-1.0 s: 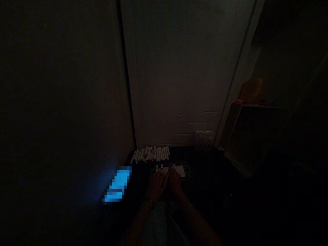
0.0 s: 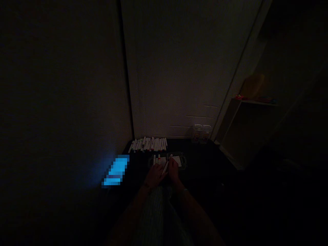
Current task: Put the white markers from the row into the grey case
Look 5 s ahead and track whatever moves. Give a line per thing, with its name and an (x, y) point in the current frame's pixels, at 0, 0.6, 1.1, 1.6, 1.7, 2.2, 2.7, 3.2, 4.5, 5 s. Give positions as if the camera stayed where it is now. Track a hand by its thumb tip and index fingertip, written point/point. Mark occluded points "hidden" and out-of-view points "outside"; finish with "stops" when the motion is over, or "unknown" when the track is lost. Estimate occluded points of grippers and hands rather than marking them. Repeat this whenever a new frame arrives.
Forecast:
white marker: (167, 164) (166, 170) (160, 164) (157, 163) (158, 162) (160, 161) stops
left hand: (166, 173)/(166, 170) (159, 167)/(157, 160) (157, 164)/(158, 160) (148, 161)/(148, 160) (150, 161)/(151, 161) (151, 162)/(153, 162) stops
right hand: (171, 159)/(167, 162) (167, 160)/(164, 165) (161, 164)/(158, 167) (164, 162)/(161, 162) (165, 161)/(163, 161) (169, 162)/(167, 161) (171, 161)/(171, 163) (171, 162)/(172, 164) (171, 161)/(169, 161) (172, 161)/(169, 160)

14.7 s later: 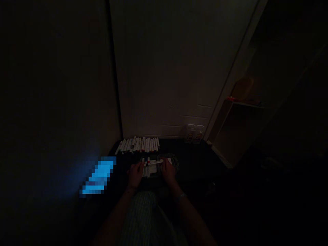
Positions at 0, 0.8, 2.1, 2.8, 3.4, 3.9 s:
left hand: (143, 165)/(144, 164) (142, 165)/(143, 163) (142, 165)/(143, 163) (143, 165)/(143, 163) (141, 165)/(141, 162) (151, 175)/(146, 161)

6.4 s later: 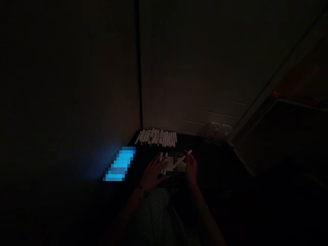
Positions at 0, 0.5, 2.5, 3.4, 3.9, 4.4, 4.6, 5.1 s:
white marker: (182, 159) (176, 158) (170, 157) (170, 163) (170, 163) (170, 163) (171, 162) (172, 162)
left hand: (168, 177)/(169, 162) (168, 174)/(169, 162) (163, 164)/(166, 158) (169, 176)/(164, 158) (169, 175)/(166, 155) (169, 175)/(168, 157) stops
right hand: (189, 155)/(185, 151) (181, 155)/(180, 150) (172, 149)/(171, 146) (173, 155)/(173, 150) (172, 153)/(172, 149) (172, 152)/(172, 149) (174, 152)/(174, 150) (176, 152)/(176, 149)

